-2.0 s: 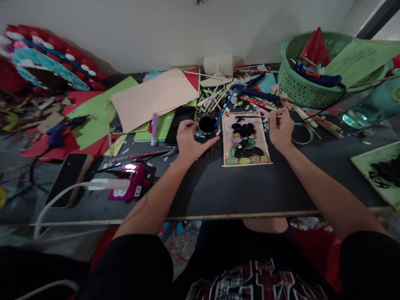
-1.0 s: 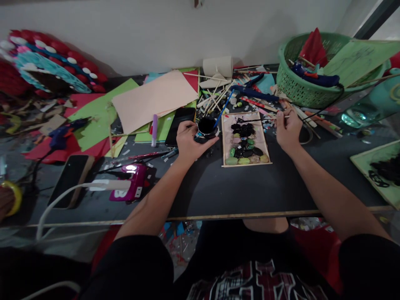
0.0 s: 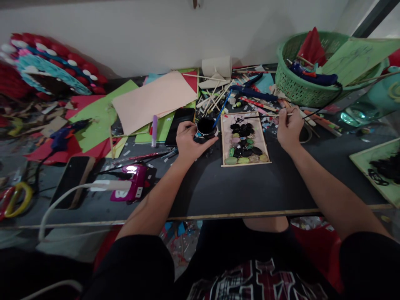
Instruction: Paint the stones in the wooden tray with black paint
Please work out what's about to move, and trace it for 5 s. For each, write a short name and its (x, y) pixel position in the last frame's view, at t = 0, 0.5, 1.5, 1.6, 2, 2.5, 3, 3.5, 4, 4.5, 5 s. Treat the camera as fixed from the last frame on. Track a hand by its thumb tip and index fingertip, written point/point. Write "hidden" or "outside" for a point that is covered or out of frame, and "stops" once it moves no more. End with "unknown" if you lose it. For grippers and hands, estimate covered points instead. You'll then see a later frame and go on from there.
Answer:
small cup of black paint: (206, 127) (217, 138) (215, 130) (213, 130) (215, 131) (215, 130) (210, 127) (208, 132) (209, 132) (204, 129) (200, 126)
blue paintbrush: (223, 109) (243, 135) (225, 121) (219, 124) (241, 104) (251, 109) (268, 114) (276, 123) (271, 123) (273, 123) (274, 122)
long wooden stick coated in black paint: (265, 116) (261, 99) hidden hidden hidden hidden hidden hidden hidden hidden hidden
thin wooden stick with a dark tip: (189, 127) (202, 129) (198, 128) (198, 128) (198, 127) (198, 126) (195, 122) (187, 119) (184, 114) (177, 113) (174, 106)
left hand: (216, 138)/(201, 136) (223, 147)/(216, 130) (222, 140)/(210, 132) (221, 140)/(211, 130) (224, 142)/(210, 133) (222, 141)/(209, 131) (219, 137)/(204, 127) (217, 139)/(205, 128) (221, 143)/(206, 127) (218, 138)/(202, 124) (212, 134)/(195, 125)
right hand: (285, 109)/(283, 117) (292, 70)/(290, 86) (218, 129)/(221, 126) (213, 131)/(213, 131) (235, 101)/(235, 106) (255, 104)/(253, 106) (280, 100)/(277, 109) (283, 113)/(279, 117) (275, 116)/(272, 122) (277, 116)/(274, 121) (281, 114)/(277, 120)

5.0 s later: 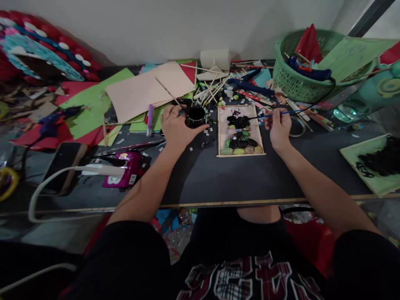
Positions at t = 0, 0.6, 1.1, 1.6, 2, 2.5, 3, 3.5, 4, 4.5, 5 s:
small cup of black paint: (196, 117) (205, 127) stops
blue paintbrush: (270, 115) (271, 116) (263, 111) (263, 113) (262, 114) (263, 114) (261, 115) (262, 115) stops
thin wooden stick with a dark tip: (171, 95) (193, 100) (190, 97) (190, 98) (190, 98) (190, 98) (190, 98) (190, 98) (191, 98) (190, 98) (195, 114)
left hand: (208, 125)/(191, 116) (214, 141)/(200, 129) (202, 126)/(187, 130) (201, 129)/(188, 140) (200, 129)/(188, 140) (200, 131)/(188, 140) (200, 131)/(188, 140) (201, 131)/(189, 140) (202, 130)/(189, 140) (200, 129)/(187, 139) (197, 126)/(184, 137)
right hand: (277, 107)/(273, 114) (277, 107)/(272, 114) (261, 107)/(258, 114) (256, 110)/(253, 117) (254, 112)/(251, 119) (259, 111)/(253, 117) (254, 113)/(251, 119) (253, 113)/(251, 120) (253, 113)/(255, 113) (263, 108)/(259, 113) (263, 109)/(263, 115)

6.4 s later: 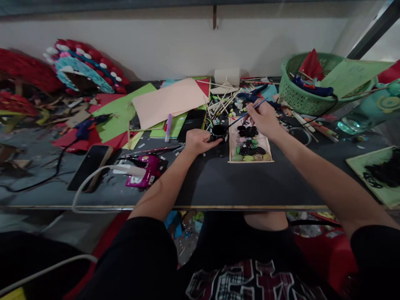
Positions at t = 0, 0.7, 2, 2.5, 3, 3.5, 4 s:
blue paintbrush: (247, 114) (245, 115) (273, 131) (272, 130) (274, 129) (272, 130) (276, 127)
right hand: (243, 103)/(246, 111) (244, 102)/(247, 113) (264, 128)/(263, 135) (268, 126)/(267, 134) (273, 124)/(272, 133) (271, 122)/(272, 133) (272, 120)/(272, 130)

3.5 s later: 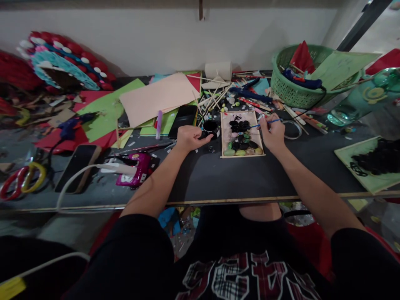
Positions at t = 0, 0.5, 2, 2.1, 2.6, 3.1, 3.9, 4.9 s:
blue paintbrush: (264, 123) (267, 120) (245, 103) (243, 100) (228, 107) (236, 100) (246, 107) (262, 122)
thin wooden stick with a dark tip: (198, 108) (199, 112) (201, 125) (201, 124) (199, 126) (200, 123) (199, 122) (199, 118)
left hand: (212, 135)/(193, 141) (206, 131)/(195, 140) (204, 128)/(197, 139) (204, 128)/(197, 139) (204, 128)/(197, 139) (202, 128)/(195, 139) stops
right hand: (262, 116)/(264, 127) (263, 114)/(264, 124) (236, 98)/(246, 104) (233, 98)/(243, 102) (222, 103)/(229, 102) (231, 99)/(234, 99) (243, 100)/(247, 102) (255, 117)/(260, 126)

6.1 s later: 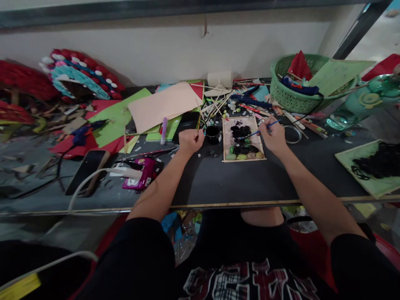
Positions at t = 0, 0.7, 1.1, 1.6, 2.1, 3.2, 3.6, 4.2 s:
blue paintbrush: (262, 128) (265, 122) (261, 127) (262, 126) (261, 124) (281, 122) (283, 119) (271, 130)
left hand: (202, 130)/(194, 141) (204, 131)/(196, 142) (204, 132)/(196, 143) (205, 133)/(197, 143) (205, 132)/(197, 143) (219, 142)/(204, 137) (221, 140)/(211, 129) (224, 141)/(216, 126)
right hand: (258, 122)/(262, 131) (267, 114)/(263, 124) (256, 121)/(259, 130) (255, 119)/(259, 131) (255, 117)/(261, 129) (277, 115)/(272, 124) (282, 112)/(275, 119) (266, 125)/(258, 128)

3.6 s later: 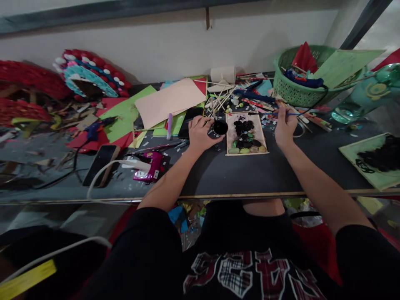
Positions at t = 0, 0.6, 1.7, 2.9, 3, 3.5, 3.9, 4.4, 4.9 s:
blue paintbrush: (286, 114) (273, 124) (270, 108) (268, 120) (266, 121) (268, 122) (264, 124) (268, 119) (266, 95)
thin wooden stick with a dark tip: (207, 122) (210, 123) (204, 124) (197, 122) (198, 122) (200, 120) (199, 117) (203, 112) (206, 114)
left hand: (224, 136)/(214, 125) (227, 137)/(220, 122) (225, 136)/(215, 123) (223, 136)/(211, 130) (222, 136)/(211, 129) (223, 135)/(211, 130) (223, 134)/(210, 131) stops
right hand: (284, 108)/(277, 114) (268, 120)/(261, 123) (274, 97)/(266, 107) (256, 116)/(263, 126) (257, 115)/(263, 126) (256, 118)/(263, 128) (253, 120)/(259, 129) (261, 114)/(265, 124) (260, 87)/(265, 98)

